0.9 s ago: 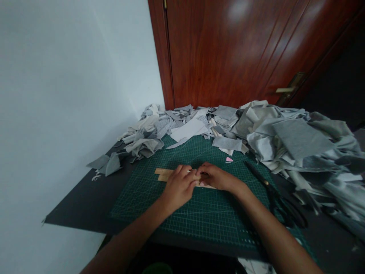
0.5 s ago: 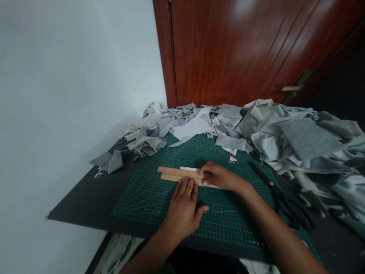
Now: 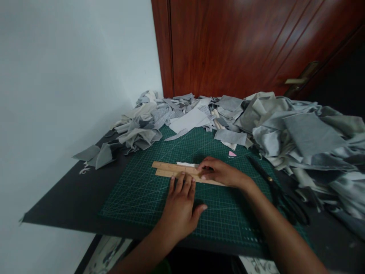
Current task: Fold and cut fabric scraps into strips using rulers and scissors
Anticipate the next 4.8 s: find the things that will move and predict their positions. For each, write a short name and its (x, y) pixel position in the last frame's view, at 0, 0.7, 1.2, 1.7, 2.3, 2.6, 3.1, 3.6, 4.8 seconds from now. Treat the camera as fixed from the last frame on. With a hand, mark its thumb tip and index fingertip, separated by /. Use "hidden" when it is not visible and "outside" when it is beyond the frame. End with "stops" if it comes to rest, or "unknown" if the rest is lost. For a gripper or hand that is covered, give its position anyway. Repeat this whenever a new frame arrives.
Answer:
left hand: (205, 206)/(195, 180) (206, 205)/(196, 180) (207, 209)/(195, 180) (210, 208)/(196, 181) (210, 198)/(196, 182) (194, 180)/(195, 181) (188, 177)/(193, 174) (189, 178)/(195, 179) (188, 177)/(197, 172)
right hand: (202, 176)/(198, 173) (204, 162)/(201, 164) (198, 168)/(194, 171) (196, 169)/(191, 169) (197, 168)/(192, 170) (196, 168)/(192, 170) (198, 168)/(192, 169) (198, 168)/(193, 169) (207, 160)/(203, 162)

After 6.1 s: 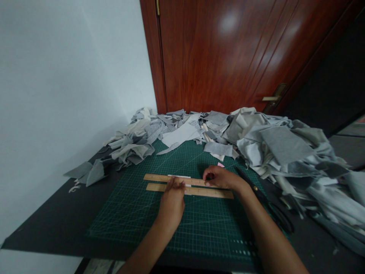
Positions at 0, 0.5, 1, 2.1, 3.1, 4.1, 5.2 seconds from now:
pink tailor's chalk: (220, 165) (219, 165) (219, 165) (201, 164) (200, 164) (205, 158) (199, 173)
right hand: (207, 185)/(204, 183) (215, 165)/(213, 167) (218, 164)/(219, 165) (198, 158)/(202, 158) (196, 163)/(199, 159) (204, 161)/(201, 160) (199, 184)/(195, 178)

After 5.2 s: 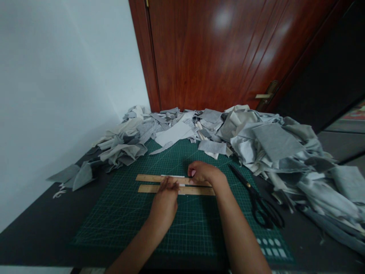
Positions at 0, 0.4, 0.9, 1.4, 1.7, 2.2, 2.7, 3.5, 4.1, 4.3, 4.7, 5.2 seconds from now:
pink tailor's chalk: (193, 173) (193, 173) (193, 173) (199, 158) (207, 146) (187, 156) (167, 166) (167, 163) (178, 152) (185, 148) (198, 148) (163, 170)
right hand: (193, 184)/(189, 178) (194, 184)/(189, 178) (192, 180)/(189, 178) (198, 158)/(196, 159) (204, 147)/(204, 148) (185, 155)/(185, 153) (167, 167)/(162, 166) (169, 161)/(166, 163) (178, 151)/(178, 150) (186, 147)/(186, 147) (195, 149)/(196, 150) (163, 170)/(160, 171)

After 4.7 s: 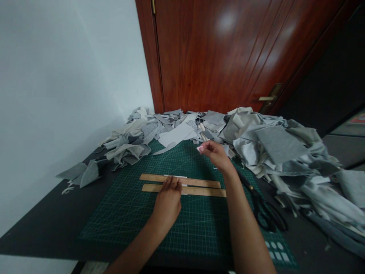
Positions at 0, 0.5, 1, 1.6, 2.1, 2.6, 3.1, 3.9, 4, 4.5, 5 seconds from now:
pink tailor's chalk: (201, 148) (166, 170) (165, 174) (166, 174) (170, 174) (177, 174) (184, 174) (181, 170) (179, 171) (176, 173) (176, 174)
right hand: (198, 150)/(199, 150) (166, 170)/(164, 170) (165, 174)/(162, 176) (167, 175)/(164, 178) (173, 175)/(169, 177) (179, 174)/(175, 179) (186, 174)/(182, 178) (185, 170)/(181, 172) (183, 171)/(179, 172) (180, 177)/(175, 178) (177, 175)/(174, 177)

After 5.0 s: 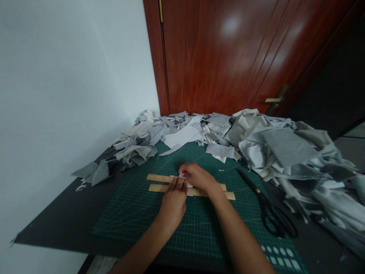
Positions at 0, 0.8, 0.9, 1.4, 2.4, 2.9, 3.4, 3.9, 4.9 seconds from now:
wooden ruler: (186, 182) (186, 182) (186, 182) (186, 182) (185, 177) (190, 172) (192, 175) stops
wooden ruler: (192, 192) (192, 192) (192, 192) (192, 192) (190, 196) (183, 210) (184, 212) (199, 211) (199, 211)
small white fabric piece: (178, 177) (178, 177) (178, 177) (178, 177) (181, 191) (173, 212) (150, 205) (137, 223) outside
pink tailor's chalk: (182, 174) (179, 175) (184, 176) (195, 175) hidden hidden (207, 171) stops
large black scissors: (263, 199) (263, 199) (263, 199) (263, 199) (263, 199) (263, 199) (263, 199) (259, 195) (272, 237)
left hand: (180, 194)/(187, 183) (180, 193)/(187, 183) (180, 193)/(187, 183) (180, 194)/(186, 184) (186, 199)/(190, 193) (185, 205)/(183, 205) (177, 192)/(176, 192) (170, 195)/(173, 198) (179, 230)/(191, 228)
right hand: (183, 176)/(179, 178) (182, 177)/(177, 181) (185, 177)/(180, 180) (198, 174)/(193, 176) (197, 184)/(197, 180) (195, 170)/(196, 168) (200, 214)/(200, 210) (250, 212)/(250, 201) (270, 268)/(275, 255)

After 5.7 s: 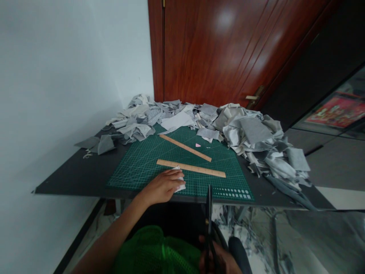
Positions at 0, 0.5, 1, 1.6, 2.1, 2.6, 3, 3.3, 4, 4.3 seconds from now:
large black scissors: (208, 227) hidden hidden (195, 221) (195, 222) (195, 223) (195, 223) (194, 223) (195, 222) (195, 217)
left hand: (177, 186)/(187, 186) (179, 186)/(187, 183) (179, 186)/(187, 185) (178, 187)/(186, 178) (178, 187)/(185, 177) (177, 187)/(185, 178) (179, 188)/(184, 188) (179, 188)/(184, 189) (178, 188)/(186, 179) (177, 189)/(185, 176)

